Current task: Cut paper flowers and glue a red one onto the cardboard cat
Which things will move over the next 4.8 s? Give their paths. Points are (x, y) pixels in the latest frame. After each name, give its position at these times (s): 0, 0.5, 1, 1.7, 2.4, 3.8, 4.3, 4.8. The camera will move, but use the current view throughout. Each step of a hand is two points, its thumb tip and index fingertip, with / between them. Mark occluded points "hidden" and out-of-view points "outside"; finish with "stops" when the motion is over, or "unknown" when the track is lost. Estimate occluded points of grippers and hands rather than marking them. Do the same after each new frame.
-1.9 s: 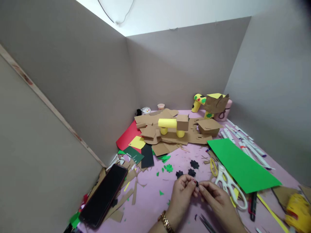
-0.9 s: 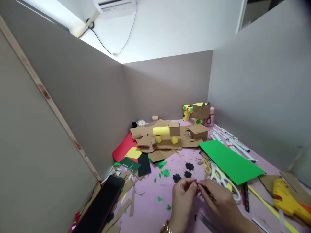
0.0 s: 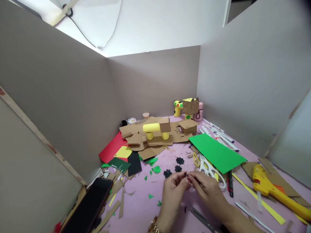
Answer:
black paper flower: (187, 176) (188, 177) (190, 180) (190, 180) (192, 184) (188, 180) stops
left hand: (190, 176)/(190, 174) (190, 178)/(189, 182) (188, 175)/(193, 187) (194, 182)/(194, 186) (193, 183)/(196, 191) (190, 178)/(187, 184) (189, 179)/(188, 177) (187, 175)/(187, 184)
right hand: (190, 178)/(186, 179) (189, 172)/(191, 180) (190, 172)/(192, 181) (190, 174)/(192, 183) (191, 177)/(192, 185) (189, 177)/(187, 179) (189, 182)/(190, 186) (188, 177)/(191, 183)

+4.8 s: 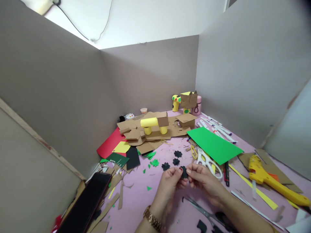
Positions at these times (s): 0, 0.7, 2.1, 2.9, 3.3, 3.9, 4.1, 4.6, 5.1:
black paper flower: (184, 173) (179, 173) (166, 165) stops
green paper flower: (151, 162) (151, 162) hidden (177, 161) (173, 166) stops
left hand: (184, 167)/(184, 176) (177, 169)/(177, 177) (150, 165)/(151, 165) (178, 158)/(175, 159) (177, 169)/(177, 168) (178, 168)/(178, 170) (176, 166)/(179, 171) (174, 166)/(177, 169) (174, 165)/(177, 168)
right hand: (185, 169)/(188, 175) (184, 171)/(186, 176) (166, 153)/(166, 151) (175, 163)/(179, 171) (173, 165)/(177, 176) (175, 163)/(177, 175) stops

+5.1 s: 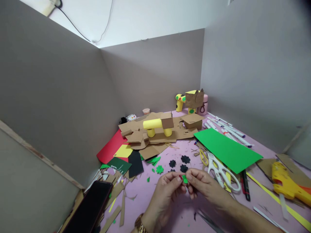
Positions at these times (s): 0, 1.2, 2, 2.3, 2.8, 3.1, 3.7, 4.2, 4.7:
left hand: (184, 177)/(187, 180) (186, 178)/(187, 184) (187, 180)/(186, 178) (190, 182)/(189, 177) (188, 181)/(189, 178) (185, 183)/(186, 184) (183, 181)/(183, 185) (185, 178)/(183, 181) (184, 175)/(185, 186)
right hand: (185, 174)/(188, 187) (185, 177)/(188, 190) (186, 175)/(188, 188) (186, 173)/(190, 186) (185, 173)/(189, 186) (184, 175)/(190, 188) (184, 178)/(181, 183) (186, 178)/(184, 187) (183, 175)/(185, 183)

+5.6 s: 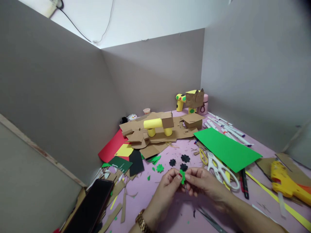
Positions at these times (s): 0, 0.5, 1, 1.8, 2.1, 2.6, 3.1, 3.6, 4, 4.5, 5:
green paper flower: (183, 177) (183, 177) (184, 178) (184, 180) (185, 181) (185, 180) (183, 178) (184, 178) (183, 175) (181, 174) (187, 168)
left hand: (185, 174)/(185, 183) (184, 174)/(186, 183) (184, 175)/(187, 184) (185, 177)/(187, 186) (186, 178)/(188, 188) (186, 176)/(187, 186) (184, 176)/(186, 184) (184, 174)/(184, 179) (189, 180)/(190, 178) (181, 173)/(183, 182) (168, 165)/(170, 173)
right hand: (183, 175)/(186, 183) (183, 174)/(184, 179) (183, 175)/(184, 180) (185, 174)/(186, 184) (185, 175)/(187, 186) (185, 174)/(186, 184) (183, 176)/(184, 181) (183, 176)/(186, 182) (183, 177)/(187, 183) (185, 169)/(186, 177) (189, 165)/(190, 172)

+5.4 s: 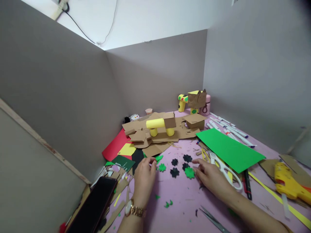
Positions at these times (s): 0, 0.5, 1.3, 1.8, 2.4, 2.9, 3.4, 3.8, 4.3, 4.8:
left hand: (155, 162)/(157, 162) (154, 166)/(153, 167) (183, 177)/(185, 176) (185, 176)/(182, 172) (185, 175)/(184, 174) (185, 175)/(184, 174) (184, 174)/(183, 174) (184, 175)/(185, 172) (185, 175)/(185, 168) (186, 175)/(184, 172)
right hand: (194, 169)/(191, 167) (191, 171)/(186, 171) (184, 173)/(188, 184) (185, 174)/(189, 184) (184, 176)/(186, 180) (185, 175)/(184, 176) (184, 176)/(186, 178) (186, 178)/(186, 183) (185, 174)/(189, 181) (185, 180)/(186, 185)

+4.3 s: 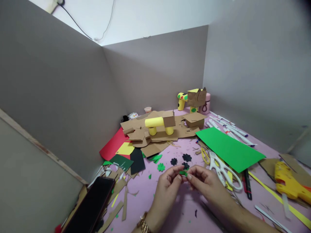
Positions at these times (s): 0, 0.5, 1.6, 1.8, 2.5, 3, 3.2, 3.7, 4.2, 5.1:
green paper flower: (183, 173) (186, 175) (184, 175) (185, 175) (190, 165) stops
green paper flower: (150, 176) (150, 176) (150, 176) (150, 176) (160, 174) (167, 172) (170, 172) (184, 177) stops
left hand: (184, 175)/(185, 167) (186, 175)/(184, 172) (186, 177)/(183, 167) (184, 175)/(184, 172) (168, 167)/(170, 176) (150, 170)/(153, 174) (169, 167)/(168, 170) (183, 177)/(185, 177) (184, 176)/(182, 177) (186, 178)/(186, 178)
right hand: (185, 174)/(189, 181) (184, 180)/(185, 186) (186, 174)/(189, 179) (185, 174)/(189, 179) (191, 161)/(196, 171) (194, 163)/(194, 166) (193, 163)/(191, 160) (185, 178)/(186, 186) (183, 178)/(184, 183) (183, 178)/(187, 186)

